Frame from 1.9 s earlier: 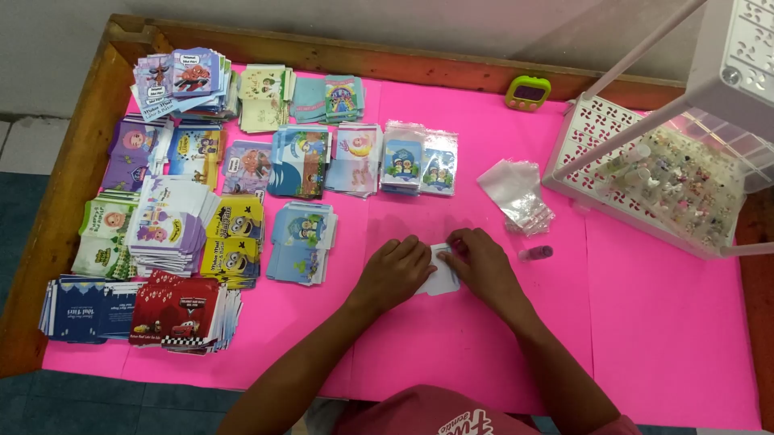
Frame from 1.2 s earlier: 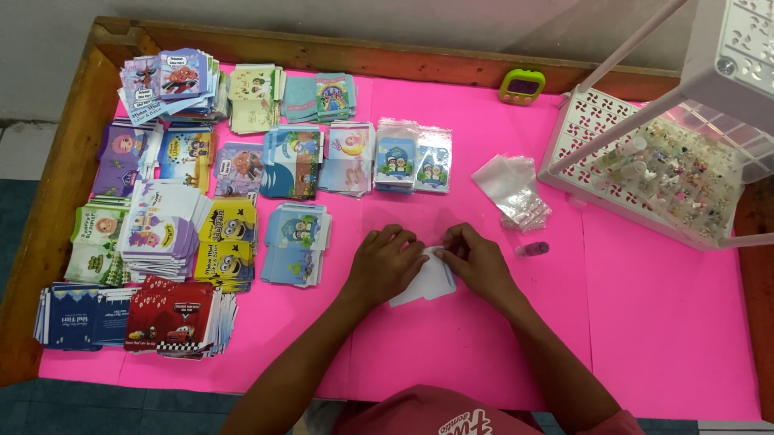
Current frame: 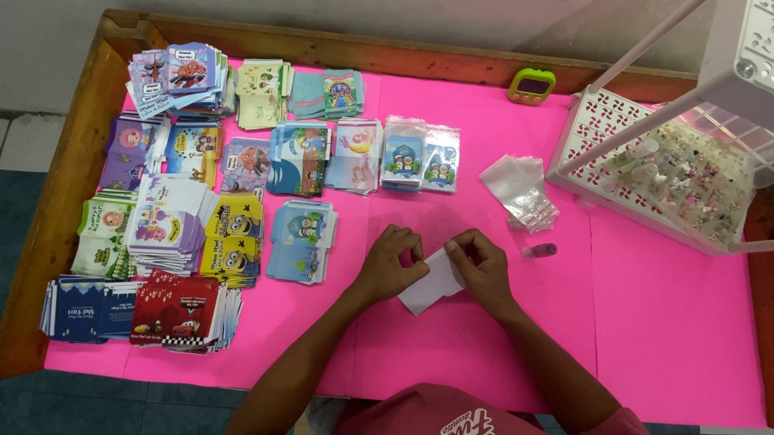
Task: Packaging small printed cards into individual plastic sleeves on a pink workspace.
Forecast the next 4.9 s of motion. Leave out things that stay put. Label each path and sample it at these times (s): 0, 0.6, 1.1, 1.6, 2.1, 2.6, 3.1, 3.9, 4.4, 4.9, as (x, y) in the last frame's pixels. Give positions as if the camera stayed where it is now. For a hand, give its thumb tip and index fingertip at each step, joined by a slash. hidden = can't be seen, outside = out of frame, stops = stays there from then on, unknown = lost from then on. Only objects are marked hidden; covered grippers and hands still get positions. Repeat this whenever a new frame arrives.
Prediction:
light blue cartoon card envelope: (432, 282) (432, 279) (429, 286) (420, 280) (410, 287) (412, 268) (426, 257) (439, 230) stops
left hand: (422, 264)/(417, 264) (421, 255)/(424, 252) (421, 268)/(416, 270) (421, 253)/(419, 256) (416, 245)/(417, 250) (403, 230)/(404, 234) (412, 238)/(421, 238) (413, 250)/(425, 237) (420, 246)/(420, 235) (422, 246)/(417, 240)
right hand: (450, 242)/(448, 251) (450, 239)/(449, 249) (446, 244)/(445, 255) (442, 246)/(430, 257) (438, 259)/(436, 272) (456, 249)/(452, 256) (444, 244)/(442, 239) (443, 247)/(447, 238) (444, 244)/(472, 223) (443, 245)/(473, 220)

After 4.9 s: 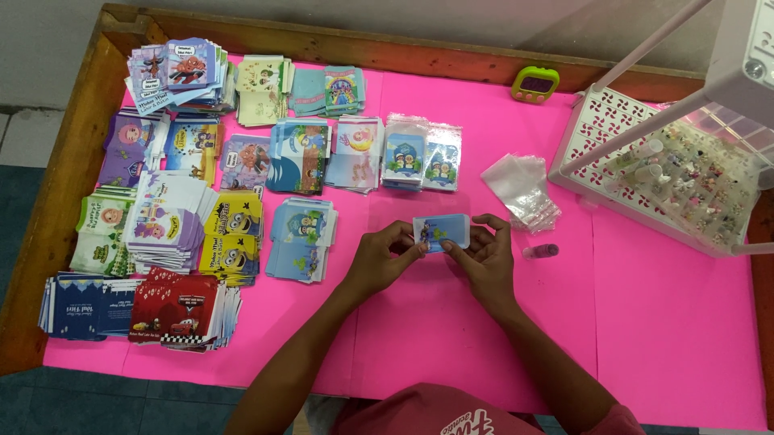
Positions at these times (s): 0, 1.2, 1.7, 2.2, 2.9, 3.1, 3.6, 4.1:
light blue cartoon card envelope: (441, 233) (448, 235) (424, 226) (433, 265) (428, 274) (431, 277) (433, 279) (436, 285)
left hand: (424, 246)/(419, 240) (425, 246)/(421, 242) (404, 233)/(404, 228) (409, 242)/(418, 247) (421, 246)/(419, 249) (426, 248)/(428, 253) (426, 254)/(433, 252) (428, 256)/(435, 255)
right hand: (446, 245)/(476, 220) (444, 255)/(470, 225) (467, 236)/(487, 216) (445, 243)/(436, 230) (433, 259)/(427, 251) (435, 259)/(431, 256) (437, 256)/(436, 265) (439, 259)/(436, 268)

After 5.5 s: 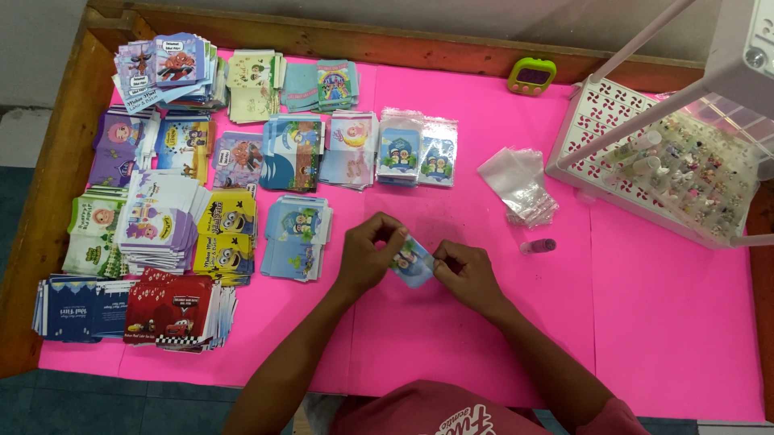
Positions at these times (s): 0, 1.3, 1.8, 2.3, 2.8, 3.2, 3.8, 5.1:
light blue cartoon card envelope: (411, 261) (442, 228) (426, 217) (428, 236) (438, 241) (440, 233) (431, 246) (433, 240)
left hand: (404, 231)/(405, 232) (423, 245)/(420, 231) (407, 232)/(406, 224) (409, 238)/(401, 223) (424, 249)/(423, 236) (427, 253)/(422, 217) (389, 217)/(394, 197) (397, 218)/(404, 207)
right hand: (437, 260)/(438, 271) (437, 249)/(456, 219) (462, 229)/(476, 214) (459, 214)/(494, 191) (458, 216)/(484, 189) (414, 282)/(411, 241) (424, 257)/(438, 232) (436, 243)/(437, 228)

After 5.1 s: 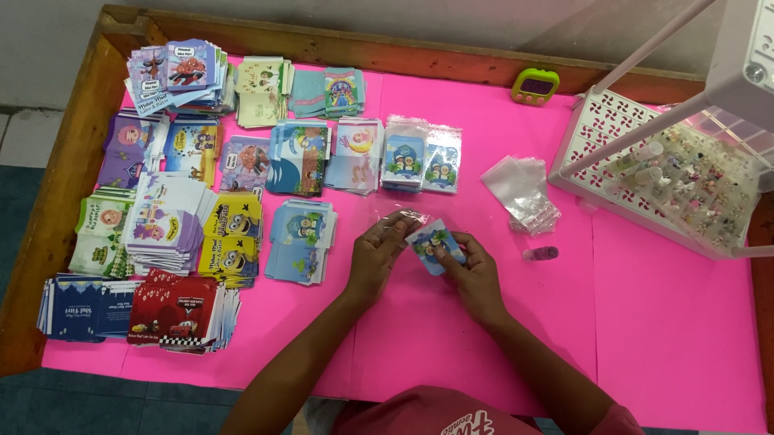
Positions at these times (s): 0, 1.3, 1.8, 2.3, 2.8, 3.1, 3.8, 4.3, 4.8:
light blue cartoon card envelope: (435, 247) (426, 243) (426, 238) (427, 232) (430, 230) stops
clear plastic sleeve: (403, 222) (410, 228) (419, 226) (426, 226) (431, 231) (432, 232) (439, 238) stops
left hand: (400, 224)/(407, 213) (413, 233)/(404, 203) (426, 243)/(416, 213) (420, 233)/(414, 226) (426, 244)/(417, 239) (416, 236)/(409, 234) stops
right hand: (438, 250)/(440, 235) (434, 256)/(432, 242) (439, 253)/(439, 237) (446, 253)/(445, 237) (449, 252)/(450, 239) (448, 255)/(450, 235) (453, 252)/(457, 234) (452, 253)/(458, 242) (456, 248)/(462, 241)

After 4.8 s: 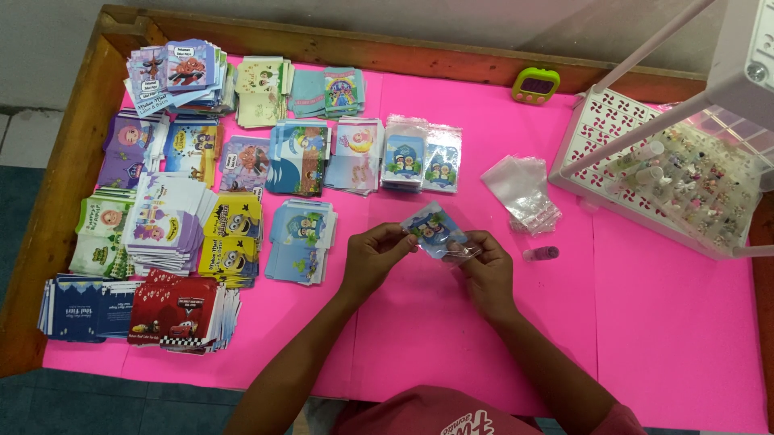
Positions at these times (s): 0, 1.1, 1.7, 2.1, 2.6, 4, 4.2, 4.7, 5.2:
light blue cartoon card envelope: (434, 231) (424, 244) (439, 224) (436, 230) (438, 234) (428, 241) (431, 245) stops
clear plastic sleeve: (441, 237) (432, 248) (444, 217) (439, 221) (440, 228) (434, 234) (438, 240) stops
left hand: (415, 238)/(413, 233) (403, 226)/(402, 219) (420, 242)/(412, 236) (415, 239)/(414, 232) (418, 243)/(416, 236) (415, 240)/(417, 229) (416, 239)/(417, 225) (413, 234)/(412, 228) (414, 236)/(412, 232)
right hand: (456, 247)/(462, 240) (445, 252)/(455, 244) (452, 241)/(448, 234) (449, 245)/(450, 241) (457, 243)/(453, 238) (460, 239)/(458, 220) (462, 236)/(465, 226) (452, 241)/(455, 229) (450, 245)/(456, 235)

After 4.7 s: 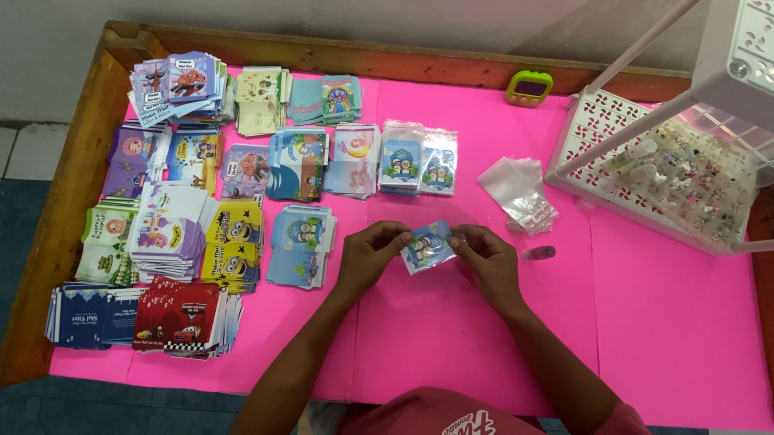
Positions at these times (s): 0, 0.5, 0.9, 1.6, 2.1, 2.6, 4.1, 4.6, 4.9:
light blue cartoon card envelope: (428, 247) (427, 249) (428, 249) (431, 230) (426, 238) (424, 239) (417, 216) (456, 259) (449, 245)
clear plastic sleeve: (435, 244) (434, 246) (435, 246) (432, 224) (425, 233) (424, 234) (420, 208) (460, 253) (452, 239)
left hand: (411, 235)/(409, 229) (412, 238)/(409, 234) (409, 237)/(410, 232) (410, 244)/(409, 237) (405, 235)/(407, 230) (404, 234)/(406, 231) (400, 232)/(402, 225) (433, 262)/(437, 263) (424, 254)/(429, 252)
right hand: (449, 241)/(451, 229) (447, 245)/(453, 235) (449, 241)/(452, 233) (454, 239)/(461, 215) (442, 249)/(445, 242) (441, 252)/(443, 246) (461, 236)/(464, 219) (442, 242)/(447, 239) (472, 224)/(469, 222)

